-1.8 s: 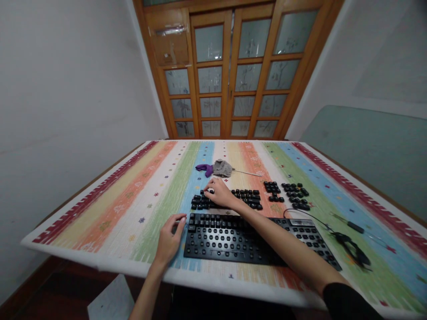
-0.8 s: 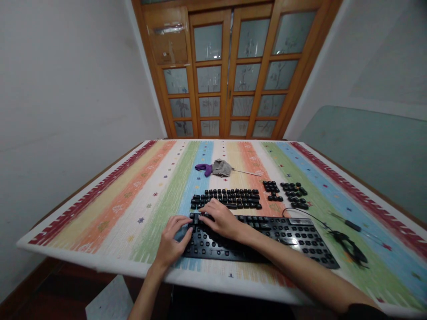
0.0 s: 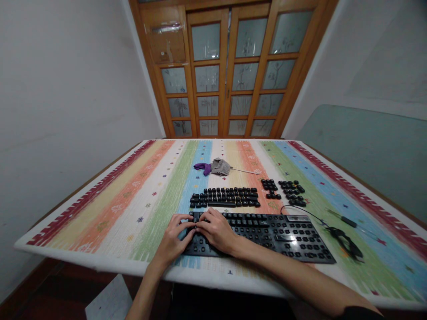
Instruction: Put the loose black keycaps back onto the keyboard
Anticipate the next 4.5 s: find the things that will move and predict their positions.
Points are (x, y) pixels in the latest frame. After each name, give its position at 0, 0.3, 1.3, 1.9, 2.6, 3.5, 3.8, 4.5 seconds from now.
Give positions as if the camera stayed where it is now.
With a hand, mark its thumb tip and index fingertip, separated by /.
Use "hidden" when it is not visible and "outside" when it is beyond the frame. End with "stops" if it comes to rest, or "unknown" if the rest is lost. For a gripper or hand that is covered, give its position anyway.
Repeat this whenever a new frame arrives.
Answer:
black keycap: (206, 189) (206, 189) (206, 189) (206, 189) (205, 190) (203, 222) (201, 225) (202, 226)
right hand: (196, 228)/(196, 229) (199, 231)/(198, 232) (199, 227)/(199, 229) (206, 201)/(204, 202) (205, 189)/(206, 190) (203, 228)/(203, 227) stops

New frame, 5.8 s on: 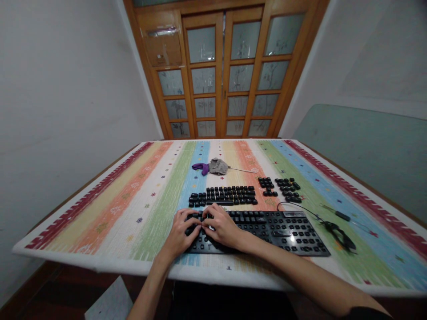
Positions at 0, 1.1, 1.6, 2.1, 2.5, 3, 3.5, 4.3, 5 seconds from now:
black keycap: (208, 188) (208, 188) (208, 188) (207, 187) (208, 202) (206, 222) stops
right hand: (202, 227)/(203, 229) (209, 202)/(208, 203) (209, 188)/(208, 188) (207, 187)/(206, 188) (209, 205)/(208, 205) (210, 227)/(207, 226) stops

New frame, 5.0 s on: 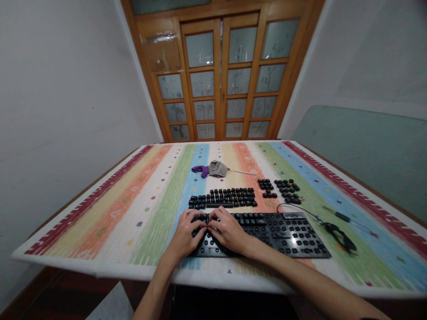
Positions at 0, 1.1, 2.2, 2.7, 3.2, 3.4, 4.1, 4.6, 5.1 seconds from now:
black keycap: (211, 191) (211, 191) (210, 190) (213, 221) (211, 226) (211, 226) (212, 226) (214, 227) hidden
right hand: (209, 227)/(208, 230) (209, 211)/(209, 212) (210, 191)/(211, 190) (215, 227)/(214, 226) (213, 230)/(212, 229) (213, 229)/(212, 229) (214, 227)/(214, 229) (214, 228)/(213, 231) (217, 214)/(216, 216)

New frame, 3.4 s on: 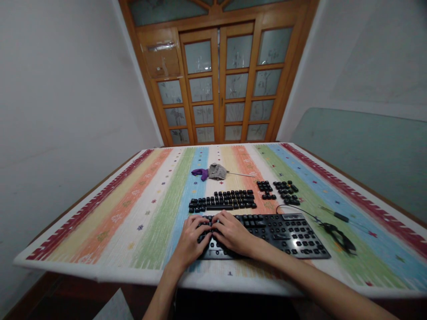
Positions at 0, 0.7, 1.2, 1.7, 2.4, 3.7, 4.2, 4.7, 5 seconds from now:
black keycap: (216, 193) (216, 193) (216, 193) (216, 193) (215, 193) (219, 225) stops
right hand: (213, 232)/(212, 231) (214, 229)/(214, 231) (215, 230)/(214, 233) (217, 216)/(216, 218) (215, 192)/(215, 193) (221, 231)/(216, 230) (221, 230)/(217, 229) (221, 230)/(219, 229) (221, 230)/(219, 231)

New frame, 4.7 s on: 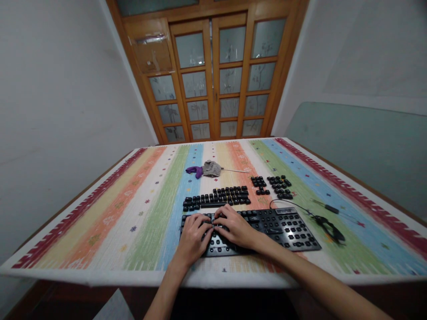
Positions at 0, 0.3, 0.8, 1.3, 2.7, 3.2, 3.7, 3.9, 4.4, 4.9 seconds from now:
black keycap: (215, 190) (215, 190) (215, 190) (215, 190) (215, 190) (215, 190) (214, 191) (214, 191) (215, 194) (219, 222)
right hand: (216, 228)/(213, 227) (216, 228)/(214, 229) (216, 228)/(214, 229) (214, 229)/(212, 228) (215, 228)/(214, 230) (217, 198)/(216, 199) (216, 189)/(214, 190) (215, 190)/(214, 190) (216, 195)/(215, 195) (222, 229)/(218, 228)

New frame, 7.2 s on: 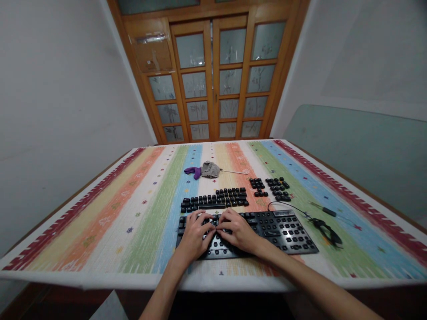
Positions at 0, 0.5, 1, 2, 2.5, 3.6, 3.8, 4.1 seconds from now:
black keycap: (218, 191) (218, 191) (218, 191) (218, 193) (222, 223) stops
left hand: (212, 230)/(215, 232) (211, 230)/(215, 233) (213, 230)/(216, 232) (211, 231)/(217, 226) (215, 232)/(218, 232) (218, 231)/(223, 228) stops
right hand: (217, 230)/(216, 233) (217, 230)/(215, 234) (220, 203)/(218, 204) (218, 195)/(217, 195) (223, 229)/(222, 228) stops

